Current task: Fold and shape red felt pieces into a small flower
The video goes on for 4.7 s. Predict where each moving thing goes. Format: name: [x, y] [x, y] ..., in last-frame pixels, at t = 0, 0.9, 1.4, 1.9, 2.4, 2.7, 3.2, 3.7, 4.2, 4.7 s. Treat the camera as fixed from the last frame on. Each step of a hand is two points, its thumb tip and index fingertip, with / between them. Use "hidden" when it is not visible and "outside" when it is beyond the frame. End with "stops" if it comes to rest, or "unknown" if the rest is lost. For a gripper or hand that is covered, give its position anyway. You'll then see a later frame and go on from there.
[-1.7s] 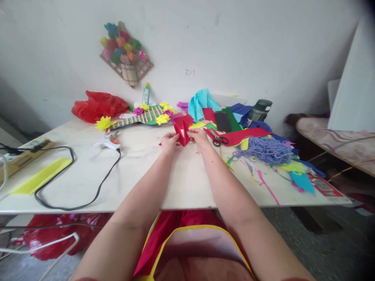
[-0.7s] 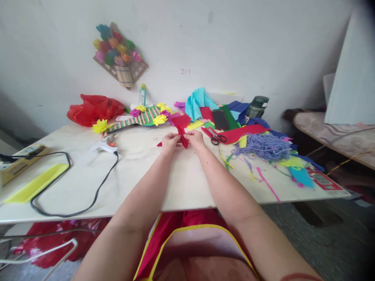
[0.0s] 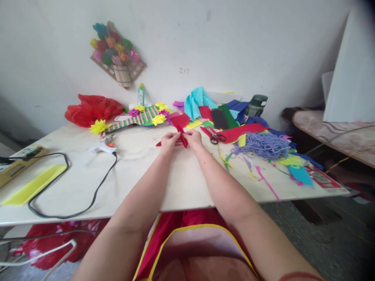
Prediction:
right hand: [182, 133]/[183, 135] [181, 132]/[182, 133] [179, 132]/[179, 131] [182, 130]/[179, 130] [182, 127]/[181, 132] [182, 126]/[179, 132] [181, 126]/[178, 133] [183, 124]/[178, 132] [185, 123]/[177, 131] [181, 129]/[183, 132]

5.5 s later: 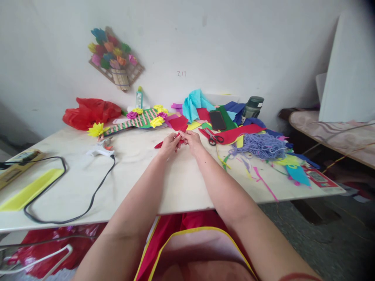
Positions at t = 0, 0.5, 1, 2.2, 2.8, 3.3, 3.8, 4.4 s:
bunch of red felt petals: [178, 137] [181, 135] [180, 134] [169, 133] [168, 132] [171, 135] [175, 137] [176, 139]
left hand: [184, 135]/[180, 140] [181, 133]/[177, 138] [179, 133]/[176, 138] [169, 131]/[167, 136] [169, 130]/[167, 135] [173, 133]/[172, 136] [176, 136]/[174, 137] [176, 138]/[176, 137]
right hand: [179, 130]/[183, 136] [183, 128]/[186, 135] [185, 127]/[185, 134] [183, 141]/[180, 139] [184, 138]/[184, 137] [177, 136]/[180, 137] stops

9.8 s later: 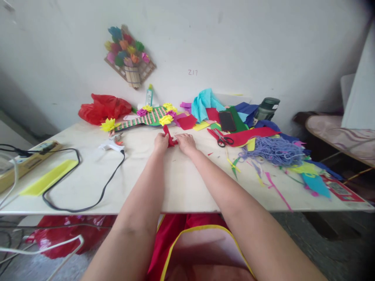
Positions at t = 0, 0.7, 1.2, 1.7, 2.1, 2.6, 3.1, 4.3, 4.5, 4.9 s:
bunch of red felt petals: [168, 136] [165, 134] [157, 129] [178, 134] [179, 136] [180, 136] [180, 136] [182, 140] stops
red felt petal: [174, 143] [172, 144] [174, 138] [185, 143] [185, 145] [185, 145] [187, 139] hidden hidden hidden
left hand: [169, 134]/[167, 135] [165, 132]/[162, 134] [157, 128]/[160, 128] [178, 132]/[177, 134] [178, 134]/[178, 136] [179, 135]/[179, 136] [180, 135]/[178, 136] [182, 138]/[180, 139] stops
right hand: [178, 139]/[174, 138] [178, 142]/[175, 142] [183, 140]/[180, 140] [182, 140]/[181, 140] [181, 139]/[180, 141] [181, 138]/[180, 140] [186, 133]/[187, 134] [182, 136]/[184, 135] stops

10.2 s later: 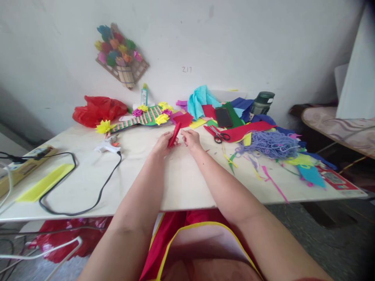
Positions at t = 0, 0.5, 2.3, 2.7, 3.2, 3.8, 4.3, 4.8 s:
left hand: [175, 132]/[176, 134] [178, 130]/[176, 135] [182, 136]/[179, 139] [182, 135]/[181, 142] [180, 134]/[177, 140] [174, 135]/[177, 137] [173, 134]/[177, 135] [172, 134]/[178, 134]
right hand: [181, 130]/[183, 135] [177, 134]/[179, 137] [180, 132]/[182, 136] [181, 131]/[183, 136] [189, 124]/[186, 136] [187, 126]/[184, 128] [181, 132]/[185, 128] unknown

